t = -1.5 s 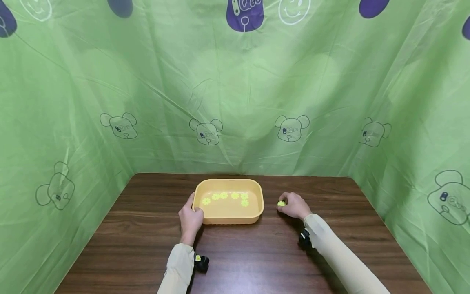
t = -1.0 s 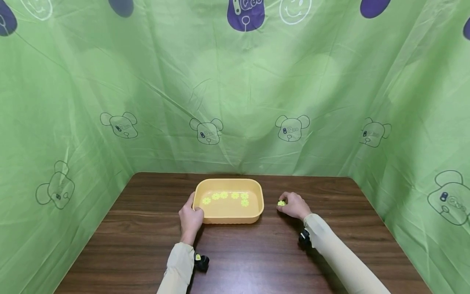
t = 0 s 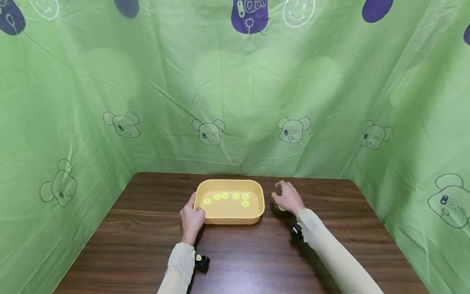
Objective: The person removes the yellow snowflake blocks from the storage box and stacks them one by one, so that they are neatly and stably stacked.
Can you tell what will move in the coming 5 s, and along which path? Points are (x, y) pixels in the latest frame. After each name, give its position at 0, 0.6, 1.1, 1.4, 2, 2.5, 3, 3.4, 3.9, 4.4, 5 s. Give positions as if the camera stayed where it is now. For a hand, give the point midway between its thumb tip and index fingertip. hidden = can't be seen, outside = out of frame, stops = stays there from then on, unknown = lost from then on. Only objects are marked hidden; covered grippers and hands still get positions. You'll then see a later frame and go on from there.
yellow snowflake block: (246, 203) (246, 203) hidden hidden hidden (241, 205) (240, 206) (239, 205) (249, 188) (272, 182) (283, 201)
right hand: (273, 191) (246, 186) (241, 202) (243, 204) (244, 207) (243, 209) (240, 209) (238, 207) (247, 189) (271, 181) (284, 199)

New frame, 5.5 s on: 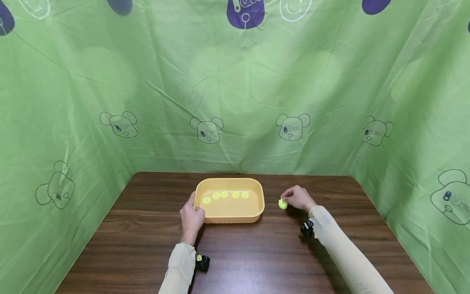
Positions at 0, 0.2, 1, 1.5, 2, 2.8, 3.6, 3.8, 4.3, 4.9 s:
right hand: (282, 200) (282, 201) (277, 205) (277, 206) (277, 206) (258, 181) (235, 190) (235, 194) (235, 198) (234, 200)

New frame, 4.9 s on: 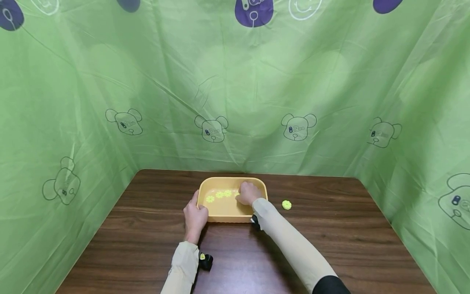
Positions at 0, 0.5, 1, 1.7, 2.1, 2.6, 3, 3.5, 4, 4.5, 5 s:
yellow snowflake block: (237, 194) (237, 194) (238, 196) (246, 191) (265, 180) (284, 193) (286, 201) stops
right hand: (238, 199) (236, 198) (239, 198) (244, 192) (266, 180) (286, 193) (289, 200) (288, 202) (288, 202) (284, 203) (284, 205)

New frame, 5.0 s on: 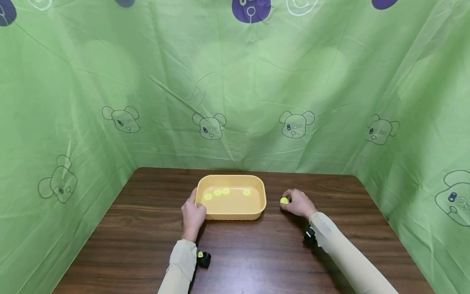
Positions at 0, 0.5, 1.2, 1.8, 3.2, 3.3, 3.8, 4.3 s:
right hand: (282, 203) (282, 204) (273, 192) (246, 183) (246, 196) stops

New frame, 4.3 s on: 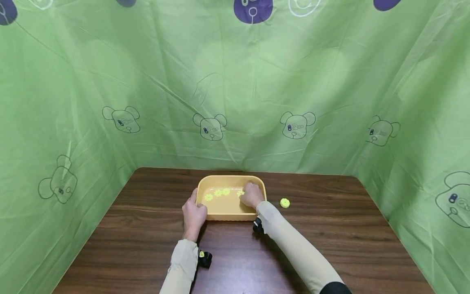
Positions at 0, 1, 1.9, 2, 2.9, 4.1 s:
yellow snowflake block: (242, 194) (250, 181) (284, 192) (285, 194) (285, 201) (285, 202)
right hand: (244, 197) (252, 183) (286, 191) (287, 193) (286, 200) (285, 201)

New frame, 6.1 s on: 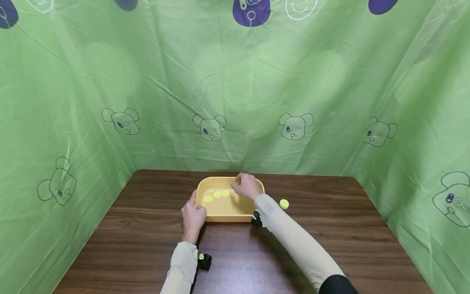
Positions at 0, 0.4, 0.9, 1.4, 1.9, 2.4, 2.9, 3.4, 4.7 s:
yellow snowflake block: (225, 193) (225, 193) (224, 192) (225, 192) (224, 193) (226, 194) (229, 191) (266, 178) (284, 202)
right hand: (232, 184) (225, 195) (224, 196) (226, 197) (226, 197) (229, 197) (229, 191) (266, 177) (284, 199)

